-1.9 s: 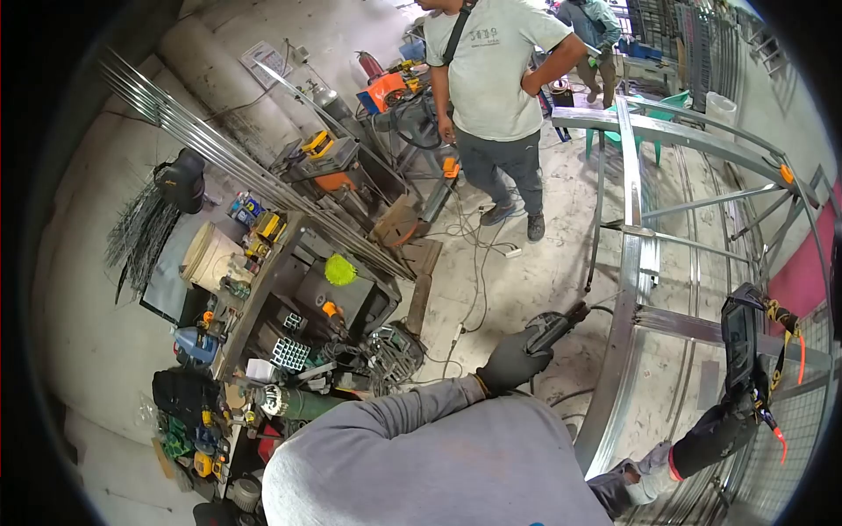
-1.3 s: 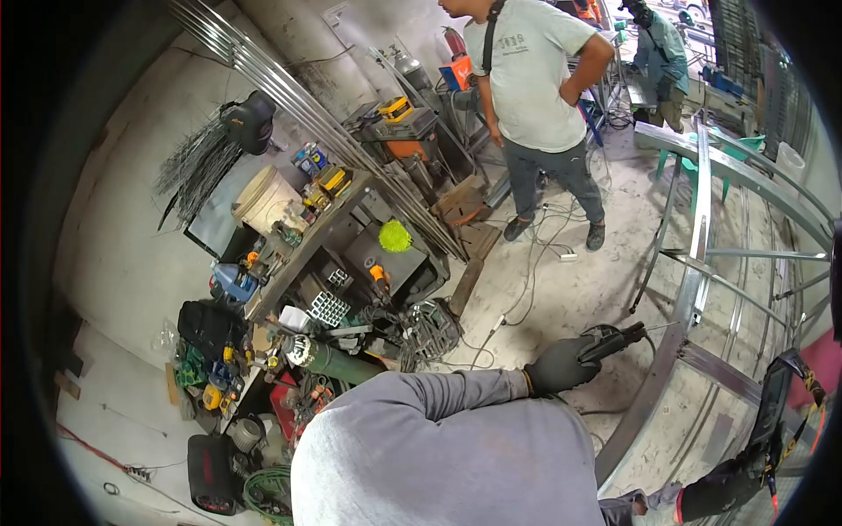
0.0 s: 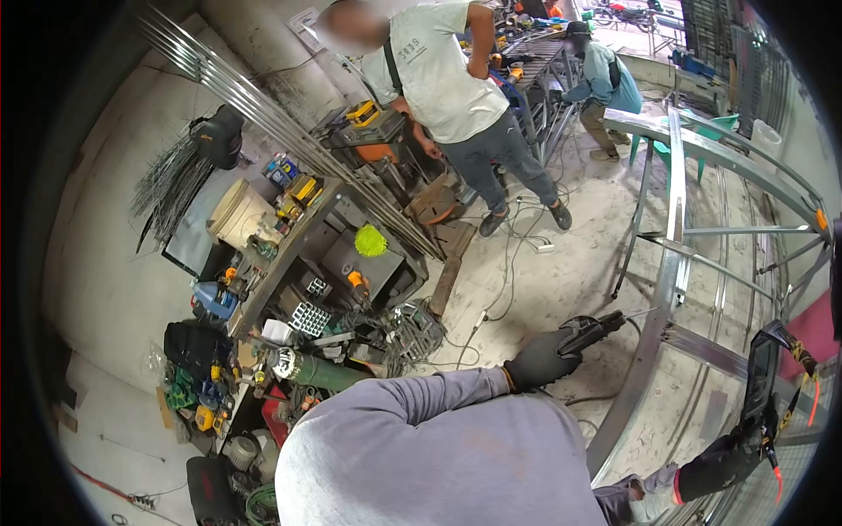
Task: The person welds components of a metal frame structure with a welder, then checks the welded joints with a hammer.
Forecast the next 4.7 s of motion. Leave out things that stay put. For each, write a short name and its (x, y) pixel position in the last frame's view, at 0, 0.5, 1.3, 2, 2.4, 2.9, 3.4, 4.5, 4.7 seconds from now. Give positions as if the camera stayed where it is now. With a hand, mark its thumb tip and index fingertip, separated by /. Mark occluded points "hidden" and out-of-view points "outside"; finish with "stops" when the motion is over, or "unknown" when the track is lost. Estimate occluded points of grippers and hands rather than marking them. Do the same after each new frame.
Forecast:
black welding goggles with orange arms: (762, 371) (759, 379) (758, 378) (757, 380) (758, 380) (757, 380) (784, 397) (781, 384) (781, 385)
left hand: (579, 357)/(571, 352) (581, 357)/(576, 346) (579, 358)/(574, 345) (581, 355)/(577, 347) (564, 342)/(567, 340) (580, 354)/(581, 350) (584, 350)/(586, 350) (579, 353)/(578, 354) (579, 354)/(578, 355)
right hand: (748, 432)/(763, 426) (743, 437)/(760, 430) (760, 435)/(768, 415) (758, 439)/(768, 422) (761, 440)/(767, 420) (753, 438)/(760, 426) (750, 451)/(770, 449) (750, 447)/(766, 442) (748, 445)/(767, 439)

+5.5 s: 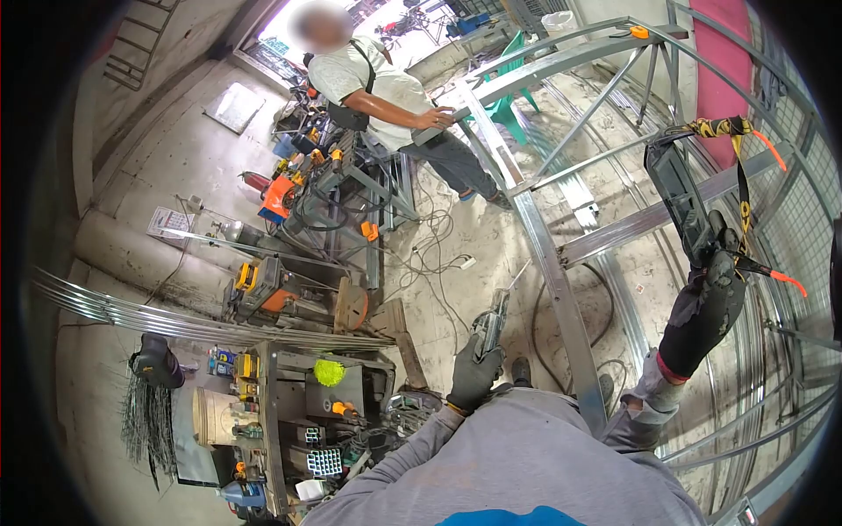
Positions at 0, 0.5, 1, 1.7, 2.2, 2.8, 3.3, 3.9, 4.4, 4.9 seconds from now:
black welding electrode holder: (492, 322) (491, 323) (493, 322) (490, 323) (494, 320) (495, 320) (493, 322) (489, 322) (467, 312) (495, 303)
black welding goggles with orange arms: (680, 197) (678, 196) (679, 194) (665, 199) (637, 201) (651, 194) (664, 194) (678, 201) (694, 205) (690, 198)
right hand: (704, 272)/(719, 251) (705, 268)/(717, 248) (704, 266)/(719, 245) (700, 265)/(705, 250) (685, 261)/(686, 256) (697, 252)/(695, 256) (717, 270)/(699, 265) (709, 274)/(718, 252) (731, 278)/(726, 265) (714, 274)/(731, 254)

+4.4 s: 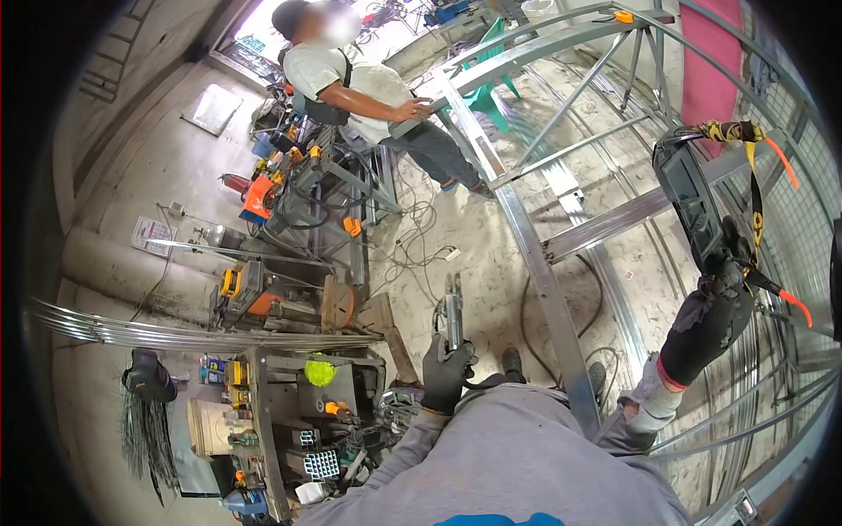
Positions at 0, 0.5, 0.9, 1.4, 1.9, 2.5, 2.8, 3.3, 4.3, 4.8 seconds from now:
black welding electrode holder: (451, 313) (479, 306) (479, 312) (491, 310) stops
black welding goggles with orange arms: (691, 200) (687, 193) (651, 209) (586, 227) (573, 242) (578, 242) (566, 267) (559, 277) (577, 247) (578, 235)
left hand: (469, 347)/(465, 343) (475, 345)/(474, 337) (476, 348)/(471, 343) (491, 346)/(486, 341) (492, 342)/(486, 340) (492, 341)/(483, 343) stops
right hand: (730, 280)/(725, 263) (711, 275)/(730, 254) (693, 272)/(697, 246) (646, 249)/(650, 245) (635, 253)/(628, 241) (635, 252)/(631, 239) (616, 271)/(618, 239) (611, 280)/(613, 245) (633, 256)/(632, 242) (633, 251)/(632, 238)

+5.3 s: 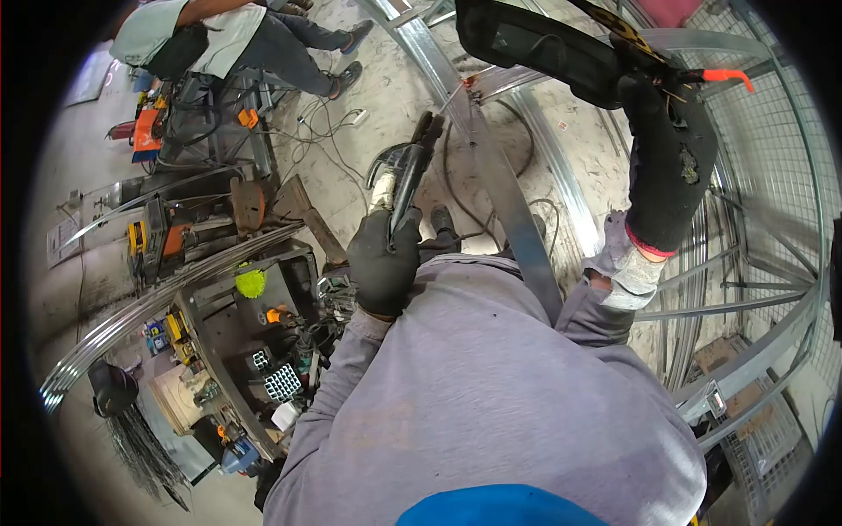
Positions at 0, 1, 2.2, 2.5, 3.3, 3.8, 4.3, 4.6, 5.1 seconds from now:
black welding electrode holder: (408, 170) (409, 167) (384, 176) (404, 171) (411, 170) stops
black welding goggles with orange arms: (542, 46) (526, 54) (516, 96) (539, 46) (509, 84) (502, 95) (530, 59) (507, 92) (532, 59)
left hand: (411, 214)/(398, 219) (412, 211)/(395, 199) (388, 208)/(394, 206) (407, 220)/(393, 221) (411, 215)/(396, 201) (419, 222)/(407, 216) (414, 217)/(400, 216) (411, 217)/(404, 214) (418, 230)/(403, 225)
right hand: (635, 83)/(627, 70) (614, 88)/(630, 73) (594, 102)/(597, 94) (634, 100)/(657, 75) (604, 96)/(603, 81) (607, 110)/(600, 83) (632, 99)/(636, 77) (607, 98)/(599, 86) (644, 107)/(650, 83)

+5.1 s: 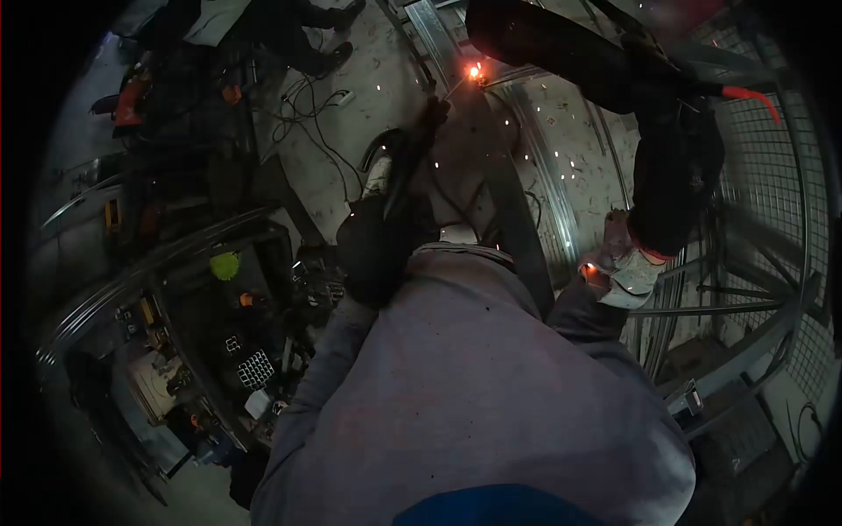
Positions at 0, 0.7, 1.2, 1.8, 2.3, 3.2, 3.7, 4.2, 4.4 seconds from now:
black welding goggles with orange arms: (555, 49) (527, 73) (543, 49) (532, 55) (544, 48) (550, 48) (538, 55) (528, 62) (546, 52)
left hand: (409, 213)/(394, 207) (409, 205)/(398, 195) (406, 201)/(394, 199) (397, 219)/(402, 192) (403, 202)/(393, 204) (402, 213)/(402, 195) (406, 203)/(397, 197) (405, 206)/(392, 206) (412, 214)/(404, 206)
right hand: (661, 111)/(668, 89) (622, 97)/(614, 81) (639, 92)/(637, 79) (641, 108)/(656, 84) (648, 91)/(639, 75) (650, 99)/(648, 79) (640, 87)/(630, 80) (629, 112)/(629, 94) (653, 121)/(656, 89)

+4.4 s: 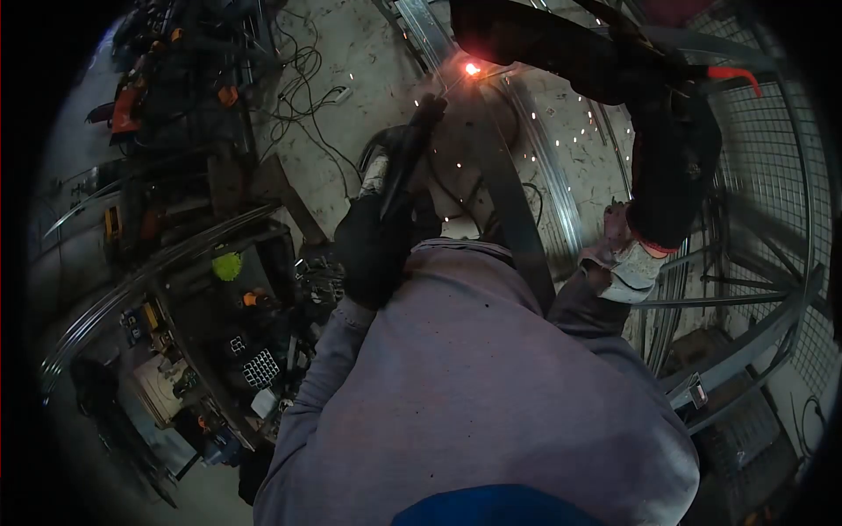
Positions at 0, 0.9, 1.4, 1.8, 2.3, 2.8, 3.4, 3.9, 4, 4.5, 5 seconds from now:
black welding goggles with orange arms: (541, 43) (531, 51) (530, 53) (521, 66) (537, 47) (519, 73) (538, 47) (526, 66) (522, 71) (550, 41) (535, 61)
right hand: (654, 113)/(656, 80) (645, 114)/(644, 83) (639, 85)/(632, 74) (626, 94)/(615, 76) (648, 84)/(638, 72) (620, 91)/(609, 80) (651, 106)/(661, 77) (628, 90)/(618, 74) (623, 91)/(612, 75) (661, 106)/(668, 79) (640, 93)/(624, 76)

